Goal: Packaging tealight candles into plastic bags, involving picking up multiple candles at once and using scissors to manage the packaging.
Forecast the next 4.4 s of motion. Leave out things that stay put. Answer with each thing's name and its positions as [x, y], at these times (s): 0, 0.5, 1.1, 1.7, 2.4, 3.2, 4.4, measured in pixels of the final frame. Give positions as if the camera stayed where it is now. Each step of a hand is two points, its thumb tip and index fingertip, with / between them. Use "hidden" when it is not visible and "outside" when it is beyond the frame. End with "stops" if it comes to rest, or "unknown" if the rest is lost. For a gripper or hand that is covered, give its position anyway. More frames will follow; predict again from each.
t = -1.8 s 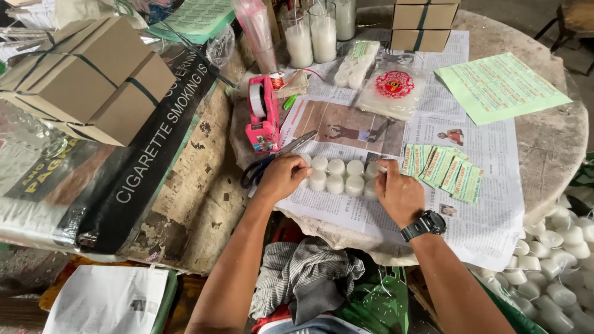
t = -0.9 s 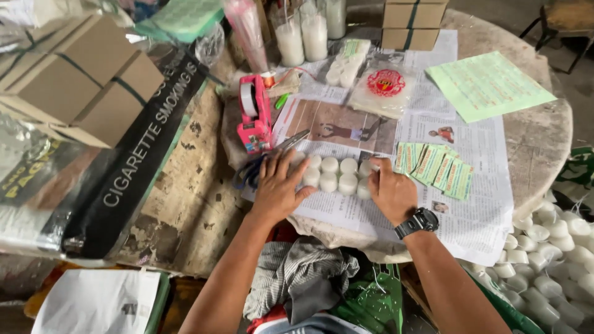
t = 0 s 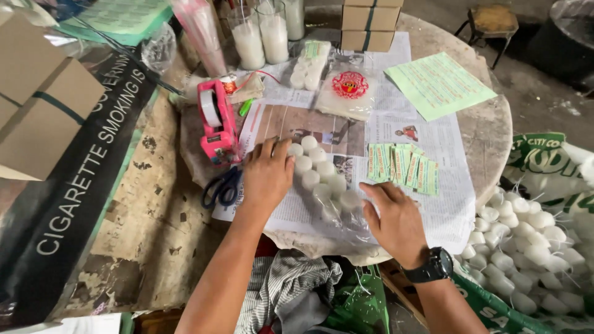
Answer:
clear plastic bag of white tealight candles: [325, 179] [320, 186] [318, 184] [316, 184] [317, 189] [317, 183] [324, 181]
left hand: [293, 160]/[288, 141] [300, 241]/[297, 221] [310, 235]/[310, 225] [305, 225]/[308, 226] [311, 225]/[312, 222] [317, 224]/[314, 223] [319, 221]/[315, 222]
right hand: [366, 203]/[360, 187] [361, 244]/[354, 224] [320, 264]/[323, 224] [320, 228]/[316, 224] [322, 258]/[335, 228] [337, 226]/[335, 222] [333, 226]/[328, 222]

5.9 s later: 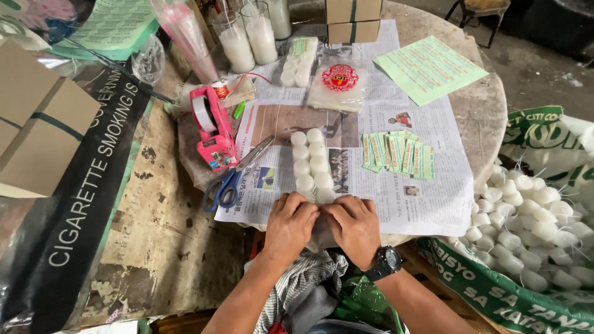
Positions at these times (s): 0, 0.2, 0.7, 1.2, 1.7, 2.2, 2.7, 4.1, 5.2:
clear plastic bag of white tealight candles: [313, 168] [312, 168] [310, 169] [310, 170] [297, 201] [297, 205] [295, 212] [300, 206] [300, 205]
left hand: [317, 209]/[311, 213] [312, 214]/[314, 207] [318, 208]/[310, 212] [310, 217]/[312, 210] [300, 249]/[296, 258] [300, 252]/[296, 253] [290, 262]/[299, 257] [296, 253]/[282, 236] [198, 128]/[192, 141]
right hand: [326, 211]/[322, 212] [325, 209]/[327, 212] [328, 215]/[328, 210] [326, 209]/[330, 213] [317, 247]/[323, 252] [315, 253]/[311, 251] [314, 252]/[318, 257] [305, 253]/[306, 244] [305, 254]/[306, 241]

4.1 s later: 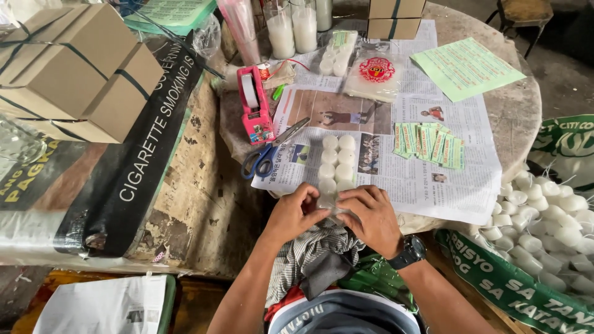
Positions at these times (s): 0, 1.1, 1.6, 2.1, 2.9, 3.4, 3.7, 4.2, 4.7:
left hand: [329, 213]/[317, 198] [246, 99]/[237, 112] [250, 126]/[253, 130] [239, 139]/[241, 141] [338, 213]/[341, 208] [343, 213]/[341, 205] [346, 215]/[340, 206] [343, 210]/[338, 210] [341, 196]/[334, 201]
right hand: [338, 214]/[339, 207] [338, 215]/[339, 204] [337, 213]/[339, 203] [338, 215]/[340, 204] [347, 208]/[346, 202] [348, 207]/[351, 205] [348, 209]/[352, 207] [349, 208]/[348, 205] [347, 208]/[348, 202]

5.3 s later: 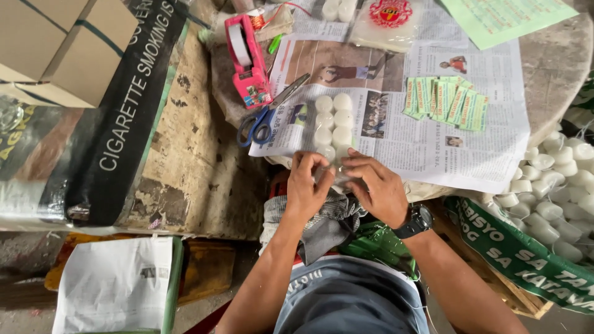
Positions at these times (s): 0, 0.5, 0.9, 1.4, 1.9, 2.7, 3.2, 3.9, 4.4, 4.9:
left hand: [332, 169]/[324, 166] [317, 163]/[312, 159] [331, 189]/[326, 168] [335, 184]/[332, 164] [331, 188]/[319, 164] [235, 106]/[233, 106] [239, 65]/[242, 68] [243, 102]/[241, 103] [287, 164]/[285, 169] [316, 157]/[296, 161]
right hand: [344, 182]/[348, 175] [339, 184]/[334, 169] [338, 186]/[339, 166] [343, 181]/[338, 161] [343, 182]/[339, 163] [340, 179]/[336, 158] [337, 177]/[336, 150] [336, 178]/[331, 154] [338, 171]/[331, 151] [331, 162]/[324, 143]

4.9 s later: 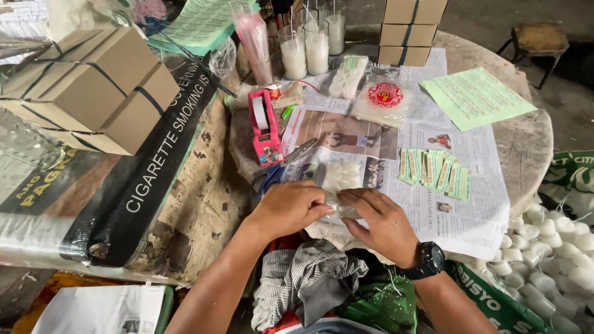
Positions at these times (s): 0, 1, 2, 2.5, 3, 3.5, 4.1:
clear plastic bag of white tealight candles: [340, 187] [346, 148] [334, 142] [332, 142] [335, 146] [332, 160] [332, 157]
left hand: [329, 209]/[311, 212] [340, 121]/[325, 134] [341, 157]/[323, 132] [342, 152]/[311, 119] [259, 132]/[251, 125] [261, 119]/[257, 122] [261, 156]/[258, 157]
right hand: [342, 215]/[337, 198] [342, 140]/[343, 122] [339, 130]/[341, 118] [333, 128]/[333, 115] [344, 134]/[341, 117] [334, 171]/[341, 149] [334, 163]/[341, 140]

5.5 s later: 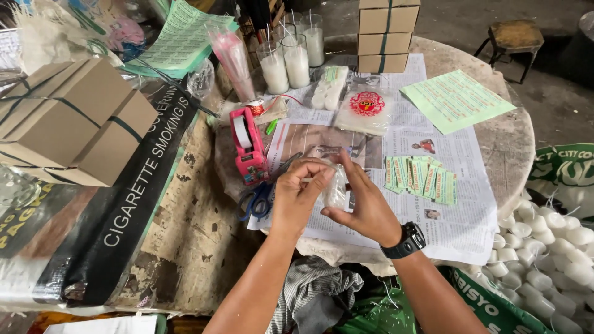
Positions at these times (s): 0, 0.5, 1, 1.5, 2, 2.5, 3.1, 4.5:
clear plastic bag of white tealight candles: [333, 187] [328, 190] [316, 192] [310, 197] [312, 193] [310, 185] [329, 202] [361, 186]
left hand: [330, 169]/[331, 170] [326, 178]/[322, 172] [315, 177]/[309, 181] [308, 179]/[299, 167] [301, 168]/[303, 165] [327, 209]/[322, 171] [317, 235]/[308, 217] [294, 202]/[293, 180]
right hand: [321, 209]/[344, 148] [318, 212]/[343, 147] [315, 223]/[331, 159] [304, 229]/[311, 170] [308, 226]/[310, 188] [319, 216]/[330, 176] [354, 233]/[348, 214] [386, 186]/[374, 167]

